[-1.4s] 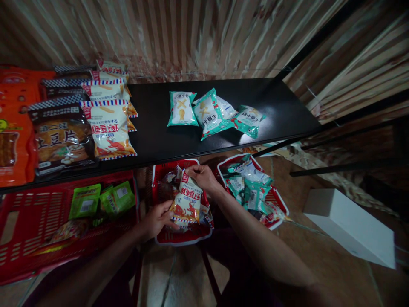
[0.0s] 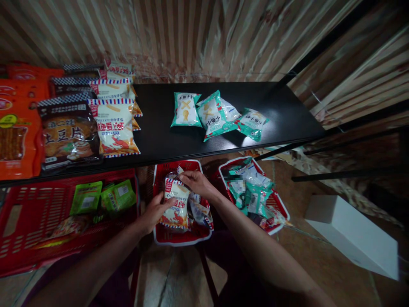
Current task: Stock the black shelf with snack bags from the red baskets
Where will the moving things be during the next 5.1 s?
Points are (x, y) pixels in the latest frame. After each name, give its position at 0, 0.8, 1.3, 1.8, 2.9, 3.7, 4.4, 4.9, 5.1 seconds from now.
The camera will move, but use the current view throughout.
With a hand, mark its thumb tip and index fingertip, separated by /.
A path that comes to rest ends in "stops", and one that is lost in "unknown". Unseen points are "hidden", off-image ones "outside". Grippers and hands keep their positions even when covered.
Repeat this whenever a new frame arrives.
cream shrimp snack bag with striped edges: (175, 205) (175, 201) (174, 198) (168, 190) (162, 186) (152, 203) (159, 193) (160, 194) (158, 202)
left hand: (177, 199)/(176, 193) (175, 196)/(174, 189) (174, 195)/(174, 188) (166, 187)/(165, 180) unknown
right hand: (180, 178)/(179, 185) (182, 176)/(180, 176) (183, 173)/(184, 173) (176, 182)/(173, 180) (173, 192)/(172, 181) (155, 220)/(161, 217) (167, 213)/(170, 214) (174, 213)/(172, 212) (174, 219)/(172, 219)

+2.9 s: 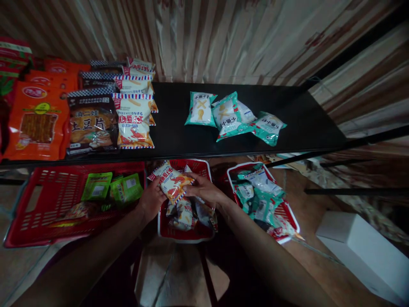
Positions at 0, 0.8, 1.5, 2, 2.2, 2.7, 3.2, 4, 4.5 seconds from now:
cream shrimp snack bag with striped edges: (172, 182) (162, 197) (168, 188) (169, 189) (167, 197) (165, 197) (172, 217) (178, 210) (181, 211)
right hand: (183, 188)/(182, 178) (164, 213)/(169, 211) (175, 208)/(178, 209) (182, 209)/(180, 208) (181, 215)/(179, 215) (180, 207)/(178, 207) (180, 191)/(178, 189) (187, 183)/(186, 187) (186, 182)/(185, 186)

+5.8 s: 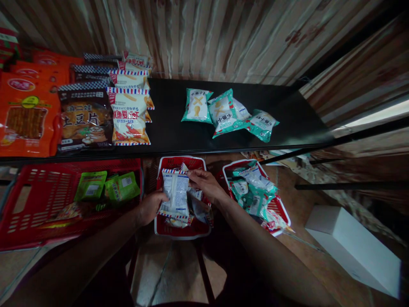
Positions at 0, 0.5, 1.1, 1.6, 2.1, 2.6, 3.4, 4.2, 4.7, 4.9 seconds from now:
cream shrimp snack bag with striped edges: (175, 194) (178, 195) (165, 181) (162, 186) (162, 189) (167, 188) (172, 184) (173, 190) (174, 188) (177, 188)
left hand: (170, 202)/(179, 192) (173, 194)/(177, 191) (163, 183)/(165, 177) (157, 179)/(159, 176) (160, 188)/(159, 179) (161, 183)/(165, 181) (162, 182)/(162, 179) (171, 212)/(170, 202) (167, 208)/(166, 197) (167, 212)/(167, 198)
right hand: (187, 174)/(186, 178) (184, 173)/(184, 177) (181, 188)/(181, 187) unknown

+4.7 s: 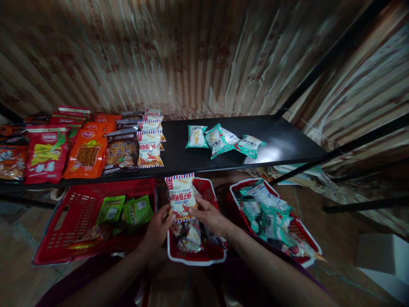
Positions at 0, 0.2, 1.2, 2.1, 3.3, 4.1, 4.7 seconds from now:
cream shrimp snack bag with striped edges: (182, 197) (184, 196) (193, 177) (191, 165) (185, 163) (187, 161) (186, 157)
left hand: (177, 214)/(176, 207) (177, 214)/(177, 207) (181, 185)/(181, 184) (179, 174)/(179, 175) (174, 179)/(173, 169) (174, 178)/(175, 165) (170, 176)/(171, 162)
right hand: (190, 210)/(184, 199) (193, 212)/(185, 198) (196, 187)/(192, 178) (194, 175)/(194, 169) (186, 174)/(187, 167) (187, 169)/(186, 166) (184, 168)/(184, 162)

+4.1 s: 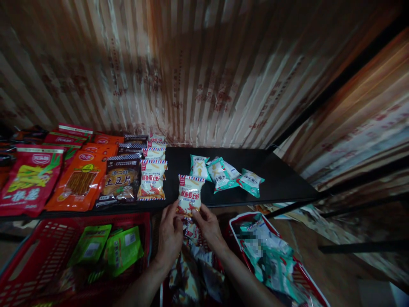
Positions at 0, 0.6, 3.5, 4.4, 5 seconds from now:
cream shrimp snack bag with striped edges: (190, 195) (190, 192) (176, 144) stops
left hand: (177, 218)/(179, 201) (173, 216)/(175, 199) (188, 156)/(185, 148) (162, 195)/(159, 177) (157, 193)/(160, 176)

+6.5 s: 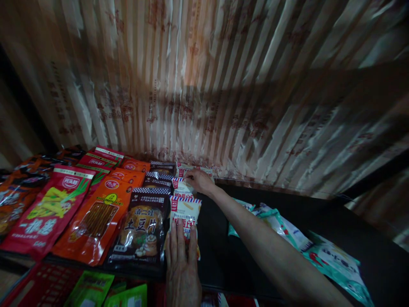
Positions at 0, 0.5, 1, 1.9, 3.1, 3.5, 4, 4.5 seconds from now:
left hand: (183, 254)/(193, 226) (195, 259)/(198, 232) outside/(230, 289) unknown
right hand: (186, 180)/(184, 182) (203, 177)/(198, 177) (243, 286)/(233, 274) outside outside outside outside outside

